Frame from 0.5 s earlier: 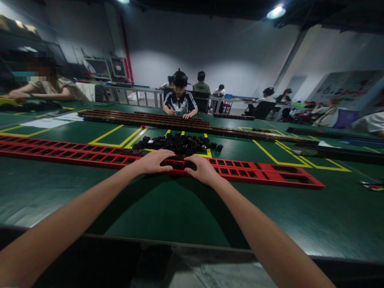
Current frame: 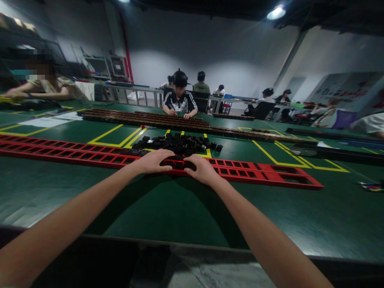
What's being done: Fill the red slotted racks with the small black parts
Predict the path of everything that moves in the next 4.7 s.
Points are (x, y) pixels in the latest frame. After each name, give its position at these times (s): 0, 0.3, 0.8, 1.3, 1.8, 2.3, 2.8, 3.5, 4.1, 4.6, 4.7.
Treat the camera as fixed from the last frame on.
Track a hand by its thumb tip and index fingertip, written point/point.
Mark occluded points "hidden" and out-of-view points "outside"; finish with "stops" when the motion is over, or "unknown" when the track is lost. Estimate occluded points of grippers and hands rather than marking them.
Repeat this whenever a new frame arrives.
left hand: (173, 169)/(175, 156) (173, 169)/(175, 156) (173, 169)/(175, 156) (173, 169)/(175, 156) (173, 169)/(175, 156) (176, 173)/(184, 160) (178, 179)/(188, 166) stops
right hand: (185, 169)/(182, 161) (185, 170)/(182, 162) (185, 169)/(183, 165) (187, 168)/(190, 170) (188, 164)/(192, 167) (219, 151)/(219, 153) (217, 153)/(218, 150) (217, 153)/(219, 148) (221, 154)/(221, 151) (224, 152)/(222, 146) (225, 150)/(223, 145)

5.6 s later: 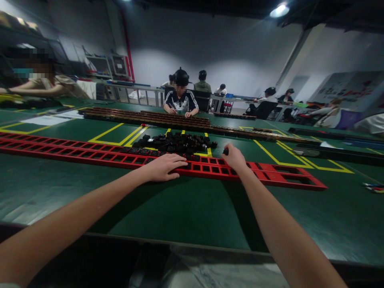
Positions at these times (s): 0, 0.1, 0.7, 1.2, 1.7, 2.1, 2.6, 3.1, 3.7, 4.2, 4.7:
small black plastic part: (226, 151) (226, 151) (226, 152) (225, 152) (221, 152) (221, 151) (213, 152) (210, 156) stops
right hand: (222, 154)/(224, 150) (221, 154)/(224, 148) (224, 154)/(223, 147) (222, 154)/(222, 147) (218, 154)/(219, 148) (218, 154)/(219, 148) (208, 156)/(209, 149) (206, 160)/(204, 152) (204, 161)/(202, 152) (205, 162)/(203, 158) (205, 161)/(204, 159)

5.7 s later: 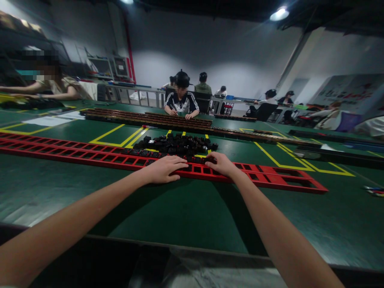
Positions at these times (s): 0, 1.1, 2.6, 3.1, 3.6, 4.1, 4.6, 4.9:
small black plastic part: (211, 160) (211, 160) (213, 153) stops
right hand: (205, 163)/(205, 160) (205, 162)/(205, 160) (210, 155)/(209, 153) (216, 153)/(208, 151) (215, 157)/(210, 153) (213, 153)/(210, 148) (214, 156)/(210, 149) (211, 154)/(207, 146)

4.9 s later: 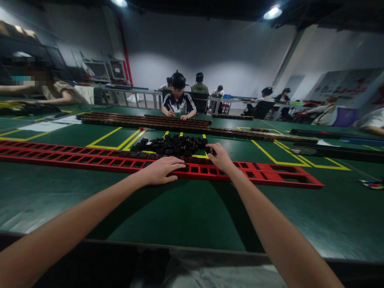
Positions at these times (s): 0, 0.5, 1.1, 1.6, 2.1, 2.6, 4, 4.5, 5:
small black plastic part: (211, 151) (199, 161) (199, 165) (198, 166) (200, 164) (193, 167) hidden hidden hidden
small black plastic part: (211, 146) (211, 146) (211, 146) (211, 146) (211, 146) (211, 146) (211, 146) (212, 144) (220, 152)
left hand: (177, 177)/(186, 168) (177, 177)/(186, 168) (177, 177)/(186, 168) (177, 178)/(187, 168) (177, 177)/(186, 168) (177, 178)/(186, 167) (196, 175)/(200, 168) (200, 179)/(204, 174) (201, 179)/(203, 174)
right hand: (209, 154)/(204, 146) (195, 166)/(193, 159) (194, 172)/(194, 167) (193, 173)/(193, 167) (195, 166)/(195, 165) (197, 167)/(198, 168) (220, 154)/(220, 153) (214, 148)/(212, 144) (222, 154)/(217, 146)

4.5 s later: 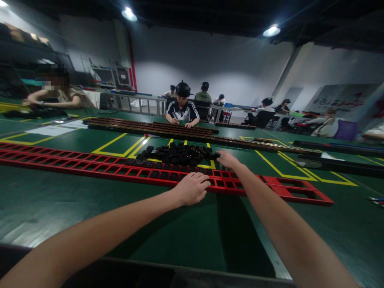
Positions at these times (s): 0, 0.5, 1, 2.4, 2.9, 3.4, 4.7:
small black plastic part: (217, 155) (227, 164) (228, 168) (218, 177) (217, 179) (215, 180) (213, 180)
left hand: (206, 191)/(209, 186) (207, 191)/(209, 185) (205, 192)/(209, 186) (202, 187)/(204, 181) (202, 187)/(203, 181) (201, 188)/(203, 181) (203, 185)/(204, 178)
right hand: (219, 158)/(217, 153) (227, 165)/(222, 157) (223, 171)/(226, 167) (210, 182)/(213, 177) (211, 184)/(213, 179) (211, 183)/(211, 180) (215, 174)/(214, 176)

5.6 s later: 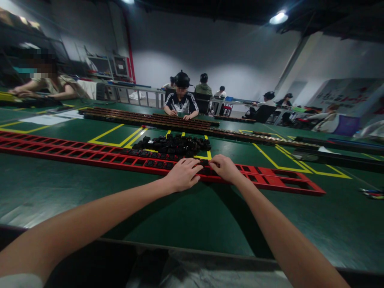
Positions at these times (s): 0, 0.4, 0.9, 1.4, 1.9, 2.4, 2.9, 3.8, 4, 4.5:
left hand: (199, 176)/(203, 169) (199, 177)/(203, 169) (199, 177)/(203, 169) (191, 163)/(190, 156) (193, 167)/(192, 157) stops
right hand: (210, 163)/(209, 166) (211, 163)/(208, 166) (209, 164)/(203, 163) (210, 162)/(205, 162) (211, 160)/(207, 158) (224, 155)/(219, 155) (219, 159)/(217, 163) (202, 137)/(198, 135) (196, 138)/(193, 137) (201, 142)/(200, 141)

